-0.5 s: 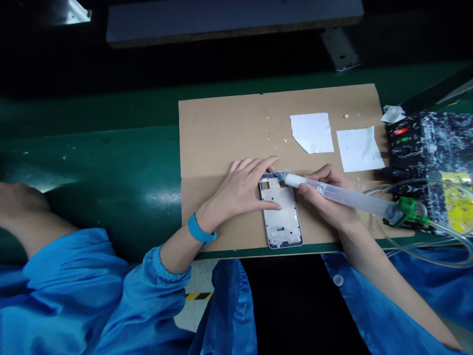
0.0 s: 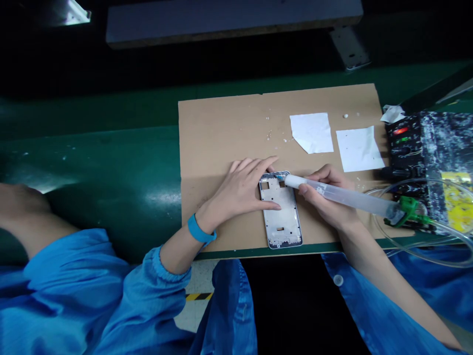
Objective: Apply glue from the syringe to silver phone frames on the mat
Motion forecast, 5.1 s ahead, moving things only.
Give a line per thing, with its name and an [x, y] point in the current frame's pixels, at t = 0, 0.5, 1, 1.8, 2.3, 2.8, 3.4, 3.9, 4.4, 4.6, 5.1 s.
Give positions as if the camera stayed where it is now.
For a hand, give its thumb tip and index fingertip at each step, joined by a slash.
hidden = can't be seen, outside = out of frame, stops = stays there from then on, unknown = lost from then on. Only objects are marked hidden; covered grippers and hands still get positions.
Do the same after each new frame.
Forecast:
clear glue syringe with blue tip: [341, 195] [343, 196] [343, 196] [340, 196] [339, 195] [338, 195] [337, 194] [335, 194] [336, 194] [336, 193] [371, 194]
silver phone frame: [281, 211] [280, 211] [281, 211] [280, 211] [280, 211] [280, 210] [281, 210] [280, 210] [281, 211] [281, 211] [253, 147]
left hand: [282, 209]/[280, 160] [282, 208]/[280, 160] [282, 209]/[279, 160] [281, 208]/[280, 160] [282, 209]/[279, 160] [281, 208]/[280, 160] [282, 209]/[279, 160] [282, 208]/[280, 160] [282, 208]/[280, 160] [282, 208]/[279, 160] [239, 148]/[212, 115]
right hand: [296, 185]/[310, 187] [296, 186]/[310, 189] [297, 186]/[310, 190] [295, 186]/[307, 189] [294, 187]/[306, 190] [293, 186]/[306, 188] [292, 186]/[305, 188] [292, 185]/[305, 186] [291, 185]/[305, 187] [292, 185]/[305, 187] [326, 176]/[328, 181]

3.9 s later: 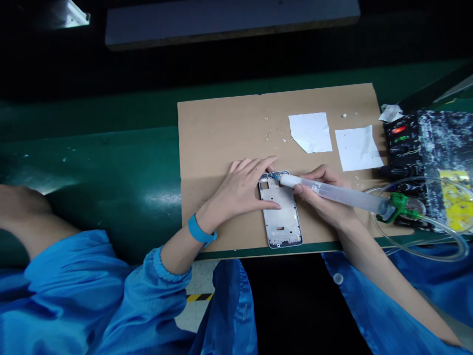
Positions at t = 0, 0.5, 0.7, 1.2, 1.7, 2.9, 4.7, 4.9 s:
clear glue syringe with blue tip: [334, 193] [335, 193] [335, 193] [369, 193] [359, 194] [367, 186] [357, 188] [357, 192]
silver phone frame: [280, 210] [281, 210] [281, 210] [255, 146] [346, 34] stops
silver phone frame: hidden hidden hidden hidden outside outside hidden [103, 101]
left hand: [282, 207]/[279, 160] [282, 208]/[279, 160] [281, 208]/[279, 160] [238, 149]/[211, 116] [231, 154]/[226, 148] [224, 124]/[221, 112] unknown
right hand: [291, 185]/[304, 186] [291, 185]/[304, 187] [291, 185]/[304, 186] [325, 176]/[327, 180] [324, 173]/[320, 180] [335, 162]/[340, 169] [332, 170]/[333, 175] [330, 172]/[331, 176]

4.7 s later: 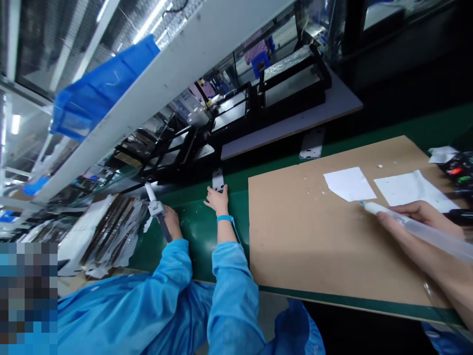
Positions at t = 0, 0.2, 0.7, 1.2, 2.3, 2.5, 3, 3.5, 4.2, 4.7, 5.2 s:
clear glue syringe with blue tip: [421, 230] [422, 235] [418, 234] [416, 237] [382, 243] [382, 243] [383, 243] [384, 242] [389, 241] stops
silver phone frame: hidden [224, 182] [299, 215] [337, 236] [315, 234] stops
right hand: [378, 211]/[388, 216] [375, 213]/[385, 217] [372, 208]/[378, 216] [366, 217]/[376, 213] [348, 232]/[365, 233] [348, 231]/[366, 233] [349, 231]/[367, 233] [350, 230]/[370, 233] [355, 229]/[373, 233] stops

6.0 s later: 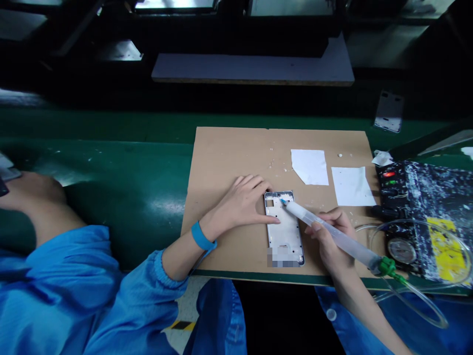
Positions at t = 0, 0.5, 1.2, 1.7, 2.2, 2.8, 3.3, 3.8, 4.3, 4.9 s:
silver phone frame: [284, 230] [283, 229] [283, 229] [283, 229] [283, 229] [283, 229] [283, 229] [283, 228] [269, 189] [287, 88]
left hand: [283, 224]/[269, 198] [282, 224]/[270, 197] [282, 224]/[270, 198] [282, 224]/[271, 198] [282, 224]/[270, 198] [281, 223]/[269, 198] [280, 223]/[269, 197] [281, 222]/[270, 197] [256, 177]/[249, 163] [237, 169]/[232, 175]
right hand: [311, 221]/[319, 224] [310, 221]/[320, 223] [309, 221]/[318, 223] [307, 221]/[317, 223] [305, 221]/[315, 223] [305, 221]/[316, 222] [304, 221]/[315, 222] [303, 220]/[314, 221] [319, 217]/[325, 218] [324, 214]/[323, 216]

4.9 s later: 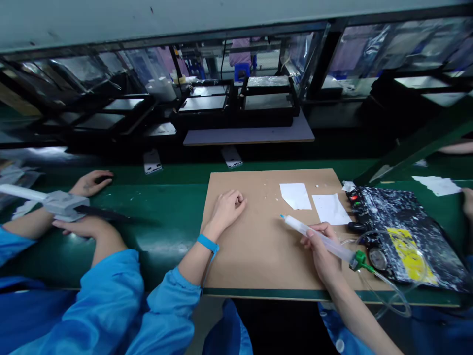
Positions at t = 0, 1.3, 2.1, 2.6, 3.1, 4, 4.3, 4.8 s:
clear glue syringe with blue tip: [321, 239] [337, 234] [339, 237] [334, 237] [335, 239] [297, 230] stops
silver phone frame: [152, 162] [152, 162] [175, 161] [194, 170] [232, 189] [264, 239] stops
left hand: [242, 201]/[238, 205] [187, 180]/[185, 184] [187, 169]/[160, 165] [191, 182]/[174, 177] [217, 192]/[203, 184] [273, 230]/[267, 201] stops
right hand: [307, 227]/[312, 233] [319, 221]/[327, 227] [320, 225]/[328, 228] [317, 225]/[325, 228] [316, 226]/[322, 229] [288, 227]/[296, 227] [290, 227]/[298, 229] [286, 226]/[296, 229]

